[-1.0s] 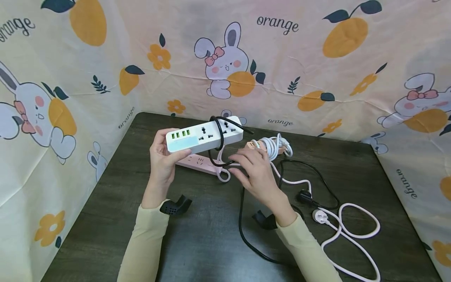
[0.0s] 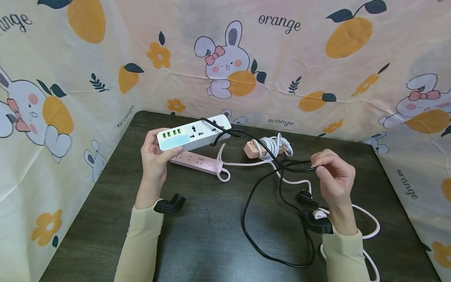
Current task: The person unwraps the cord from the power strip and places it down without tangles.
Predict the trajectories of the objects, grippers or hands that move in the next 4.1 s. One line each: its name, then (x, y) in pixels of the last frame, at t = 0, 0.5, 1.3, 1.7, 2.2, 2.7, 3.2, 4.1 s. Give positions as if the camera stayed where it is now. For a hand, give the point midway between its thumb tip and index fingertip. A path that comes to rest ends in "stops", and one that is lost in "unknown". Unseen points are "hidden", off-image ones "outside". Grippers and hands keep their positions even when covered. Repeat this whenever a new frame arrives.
white power strip with black cord: (194, 133) (174, 138) (133, 138) (134, 143) (134, 149) (134, 153) (135, 157) (135, 158)
left hand: (174, 140) (149, 138) (118, 144) (122, 151) (122, 156) (123, 163) (122, 170) (125, 162)
right hand: (313, 166) (343, 160) (323, 190) (289, 195) (276, 198) (273, 201) (272, 205) (268, 200)

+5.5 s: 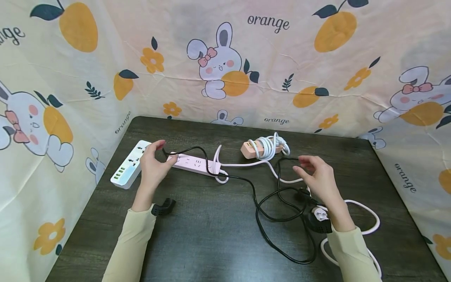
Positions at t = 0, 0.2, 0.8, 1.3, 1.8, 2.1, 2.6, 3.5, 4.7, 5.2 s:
left hand: (169, 149) (175, 149) (197, 148) (215, 146) (232, 145) (240, 146) (246, 146) (252, 147) (253, 145) (247, 141)
right hand: (297, 164) (297, 161) (294, 153) (291, 148) (289, 144) (288, 142) (286, 142) (286, 141) (287, 136) (287, 131)

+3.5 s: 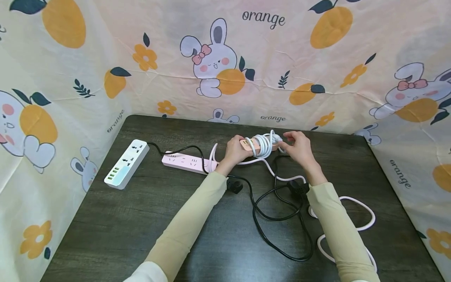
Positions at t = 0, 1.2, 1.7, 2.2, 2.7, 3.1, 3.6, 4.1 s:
peach power strip with white cord: (260, 145) (260, 145) (256, 141) (249, 139) (240, 143) (230, 147) (224, 155) (221, 160)
left hand: (249, 145) (249, 143) (243, 140) (235, 139) (224, 143) (214, 147) (205, 157) (203, 164)
right hand: (282, 139) (284, 133) (284, 128) (280, 126) (272, 127) (261, 135) (250, 148) (245, 156)

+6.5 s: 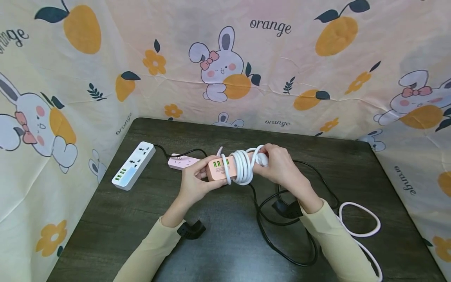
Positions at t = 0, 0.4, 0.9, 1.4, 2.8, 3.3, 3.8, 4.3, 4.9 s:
peach power strip with white cord: (237, 166) (229, 157) (217, 146) (217, 143) (226, 150) (230, 156) (222, 148) (217, 150) (200, 135)
left hand: (220, 169) (210, 161) (197, 153) (196, 150) (204, 156) (207, 161) (200, 154) (195, 156) (181, 143)
right hand: (258, 161) (261, 156) (275, 176) (288, 187) (245, 150) (274, 143) (275, 159) (330, 133) (350, 162)

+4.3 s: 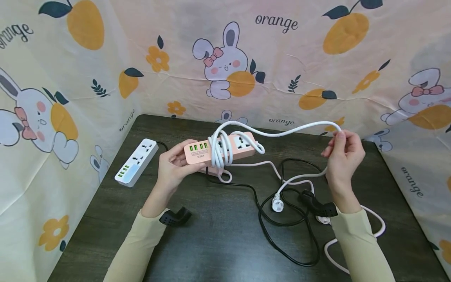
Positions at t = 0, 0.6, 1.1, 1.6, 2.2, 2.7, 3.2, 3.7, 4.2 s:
peach power strip with white cord: (220, 148) (203, 133) (202, 131) (203, 132) (208, 134) (213, 136) (215, 139) stops
left hand: (198, 154) (184, 141) (181, 139) (183, 139) (186, 140) (190, 144) (192, 146) stops
right hand: (335, 133) (356, 162) (333, 180) (315, 209) (308, 219) (259, 166) (241, 153) (275, 143) (282, 149)

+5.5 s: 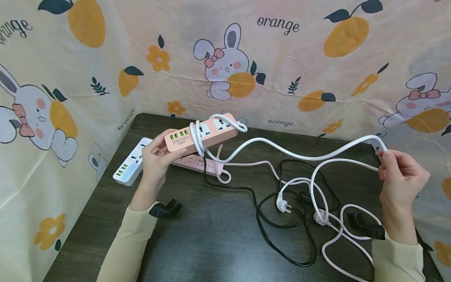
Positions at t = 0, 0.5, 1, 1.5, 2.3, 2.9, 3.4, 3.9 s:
peach power strip with white cord: (202, 136) (193, 131) (196, 133) (198, 132) (205, 133) (209, 139) (206, 137) (205, 135)
right hand: (382, 152) (341, 195) (326, 206) (322, 205) (242, 171) (254, 152) (277, 156) (273, 163)

